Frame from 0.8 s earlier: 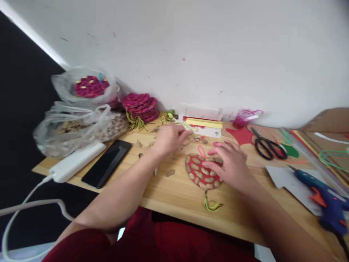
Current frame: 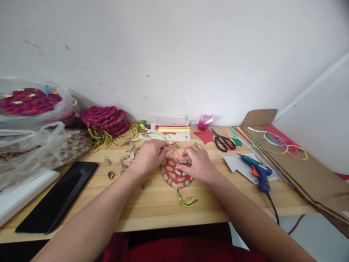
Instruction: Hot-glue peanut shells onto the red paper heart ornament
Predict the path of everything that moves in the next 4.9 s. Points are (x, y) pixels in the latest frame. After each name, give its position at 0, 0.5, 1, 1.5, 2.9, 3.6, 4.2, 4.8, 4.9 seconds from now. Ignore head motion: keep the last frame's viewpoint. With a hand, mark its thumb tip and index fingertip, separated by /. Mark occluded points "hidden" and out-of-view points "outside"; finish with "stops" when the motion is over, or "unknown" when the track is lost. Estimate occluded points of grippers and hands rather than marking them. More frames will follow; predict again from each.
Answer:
red paper heart ornament with peanut shells: (177, 172) (178, 167) (180, 152) (185, 145) (184, 151) (189, 164) (183, 170) stops
small peanut shell piece: hidden hidden hidden hidden hidden hidden (159, 136) (163, 137) (166, 139)
left hand: (169, 147)/(169, 148) (169, 152)/(169, 146) (177, 146)/(174, 138) (187, 163)/(184, 154) (190, 166)/(189, 171) (170, 141)/(170, 141) (165, 136)/(163, 133) (167, 138)/(166, 133) (170, 140)/(169, 134)
right hand: (177, 167)/(184, 159) (180, 162)/(185, 157) (186, 147)/(186, 147) (191, 142)/(191, 142) (192, 141)/(193, 144) (190, 150)/(190, 153) (186, 153)/(187, 155) (248, 160)/(253, 164) (256, 170)/(268, 177)

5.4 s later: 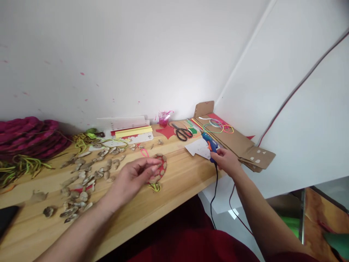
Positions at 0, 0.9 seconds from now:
blue hot glue gun: (211, 145) (149, 151)
right hand: (208, 152)/(213, 158) (151, 184)/(154, 167)

